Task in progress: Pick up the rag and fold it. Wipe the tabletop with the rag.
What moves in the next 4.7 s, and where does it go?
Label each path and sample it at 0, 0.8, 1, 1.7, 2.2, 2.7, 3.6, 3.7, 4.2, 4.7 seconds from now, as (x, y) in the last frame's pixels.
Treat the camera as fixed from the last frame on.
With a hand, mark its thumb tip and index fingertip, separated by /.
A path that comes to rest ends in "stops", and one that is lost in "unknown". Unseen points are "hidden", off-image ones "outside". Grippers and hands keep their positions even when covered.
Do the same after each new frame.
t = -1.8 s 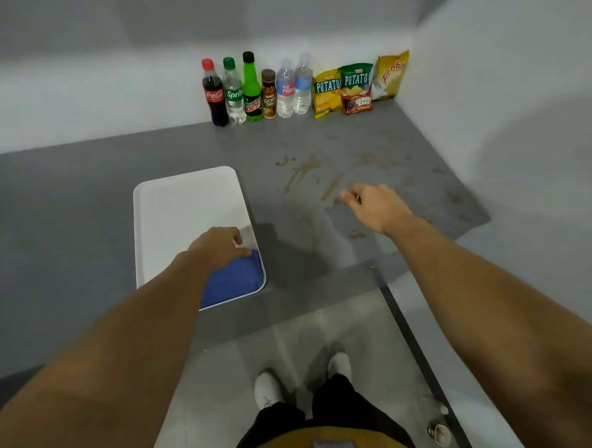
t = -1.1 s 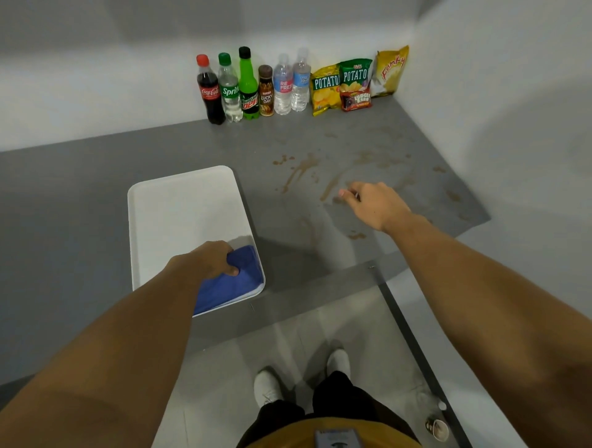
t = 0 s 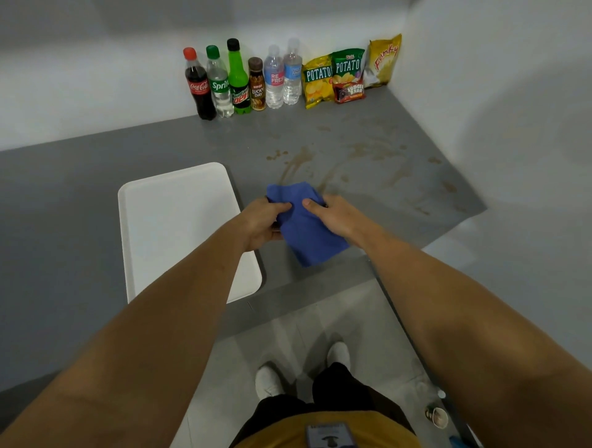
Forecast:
blue rag: (306, 223) (299, 232) (299, 232) (301, 225) (338, 216) (311, 205) (345, 205) (354, 202) (363, 214) (360, 196)
left hand: (291, 203)/(296, 200) (276, 216)/(267, 215) (269, 204)/(262, 207) (264, 205)/(261, 202) (269, 204)/(265, 198) (280, 207)/(276, 197) (301, 217)/(294, 198) stops
right hand: (303, 199)/(307, 206) (306, 221)/(315, 217) (300, 220)/(306, 206) (291, 238)/(289, 215) (323, 219)/(331, 199) (297, 213)/(295, 193) (328, 213)/(330, 193) (339, 207)/(340, 189) (344, 219)/(352, 200) (345, 201)/(346, 183)

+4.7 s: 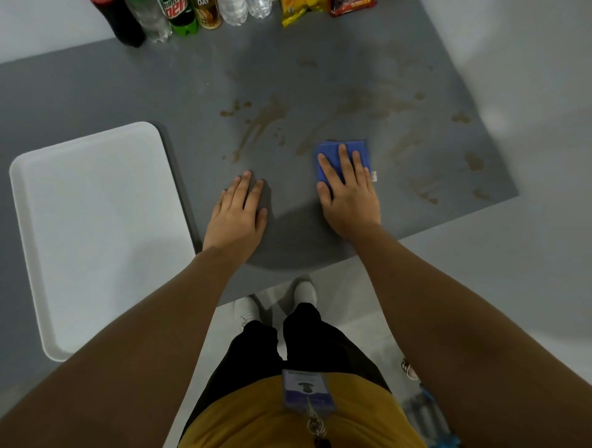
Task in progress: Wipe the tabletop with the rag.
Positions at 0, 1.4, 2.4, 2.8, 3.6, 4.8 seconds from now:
blue rag: (345, 177) (348, 171) (336, 154) (322, 178) (302, 191) (262, 151)
left hand: (263, 208)/(256, 180) (263, 209)/(253, 183) (264, 210)/(253, 183) (263, 206)/(254, 182) (318, 178)/(298, 156) (285, 150)/(263, 120)
right hand: (323, 184)/(328, 157) (324, 175)/(335, 147) (314, 162)/(319, 132) (297, 188)/(305, 157) (330, 158)/(331, 133) (328, 160)/(331, 134)

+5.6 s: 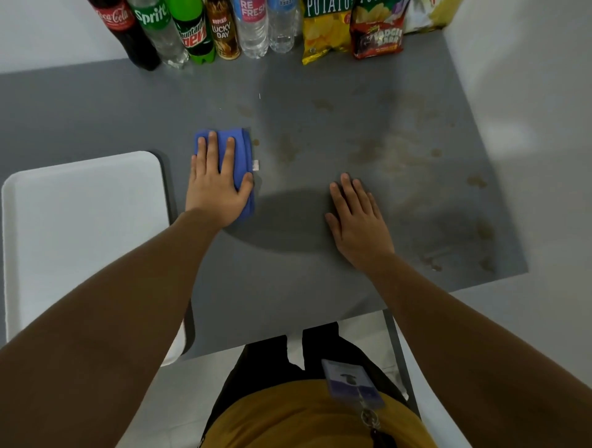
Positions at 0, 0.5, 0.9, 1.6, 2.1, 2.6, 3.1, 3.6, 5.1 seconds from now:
blue rag: (225, 174) (262, 178) (232, 170) (281, 183) (250, 161) (287, 168) (300, 182) (303, 178) (390, 211)
left hand: (248, 175)/(226, 141) (282, 184)/(270, 147) (251, 173)/(237, 138) (297, 190)/(288, 153) (268, 166)/(258, 130) (306, 172)/(295, 135) (284, 170)/(279, 148) (269, 167)/(263, 144) (287, 176)/(279, 150)
right hand: (332, 213)/(339, 183) (331, 214)/(338, 184) (331, 213)/(339, 184) (331, 213)/(338, 185) (331, 213)/(339, 183) (330, 213)/(338, 184) (321, 185)/(328, 171) (283, 172)/(295, 143) (368, 205)/(383, 180)

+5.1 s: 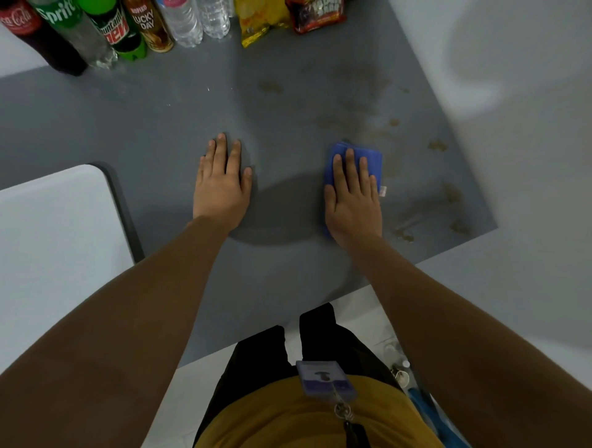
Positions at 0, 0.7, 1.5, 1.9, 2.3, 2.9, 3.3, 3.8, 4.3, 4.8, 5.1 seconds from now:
blue rag: (354, 188) (355, 179) (351, 187) (378, 200) (356, 202) (395, 210) (366, 204) (415, 206) (391, 199) (439, 208) (429, 216)
left hand: (244, 168)/(232, 142) (245, 167)/(232, 141) (290, 183)/(279, 154) (290, 183)/(279, 155) (290, 184)/(278, 155) (290, 183)/(279, 153) (320, 186)/(310, 156) (325, 189)/(315, 157) (326, 189)/(315, 157) (346, 187)/(337, 153) (345, 187)/(336, 154)
right hand: (331, 186)/(344, 157) (331, 176)/(339, 148) (327, 184)/(334, 157) (355, 197)/(368, 169) (329, 200)/(341, 170) (371, 207)/(386, 179) (340, 203)/(348, 173) (391, 204)/(402, 177) (366, 197)/(375, 168) (415, 200)/(428, 174) (402, 208)/(422, 184)

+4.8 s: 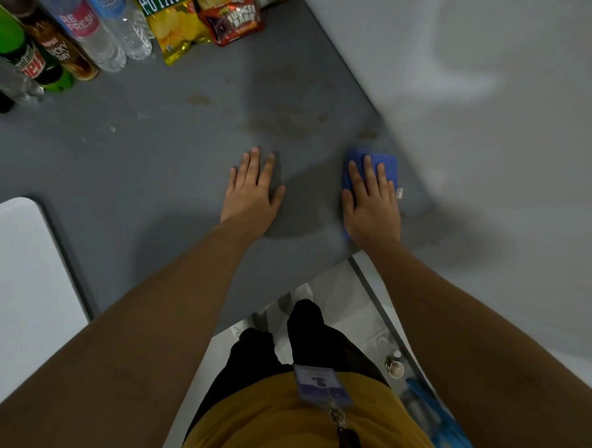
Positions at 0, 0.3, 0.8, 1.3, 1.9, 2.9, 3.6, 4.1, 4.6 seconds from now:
blue rag: (372, 195) (363, 204) (390, 186) (366, 203) (379, 167) (315, 145) (354, 168) (323, 135) (345, 156)
left hand: (279, 186)/(267, 155) (279, 186)/(266, 156) (278, 186)/(266, 155) (279, 186)/(266, 156) (279, 185)/(266, 154) (249, 165)/(229, 138) stops
right hand: (347, 191)/(358, 164) (336, 200)/(353, 174) (367, 183)/(378, 157) (339, 201)/(354, 173) (356, 166)/(364, 139) (293, 153)/(293, 125) (329, 167)/(342, 139) (303, 143)/(301, 116) (320, 162)/(328, 131)

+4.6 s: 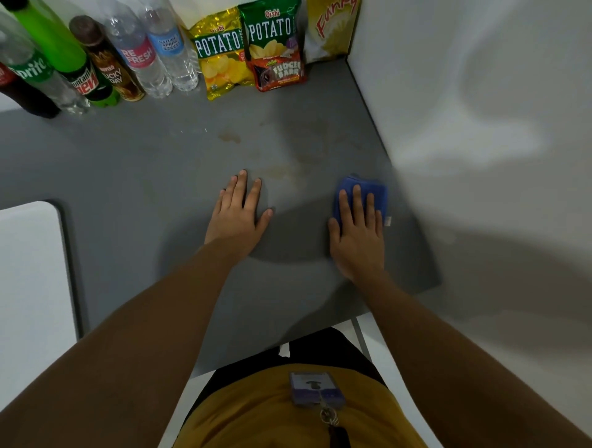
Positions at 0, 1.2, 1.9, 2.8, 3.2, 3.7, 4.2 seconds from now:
blue rag: (360, 219) (271, 215) (279, 172) (265, 166) (234, 193) (204, 164) (245, 150)
left hand: (268, 210)/(253, 179) (299, 219)/(269, 188) (302, 177)/(288, 146) (283, 171)/(275, 141) (249, 202)/(242, 170) (221, 168)/(210, 138) (261, 153)/(255, 122)
right hand: (335, 219)/(348, 192) (325, 192)/(338, 165) stops

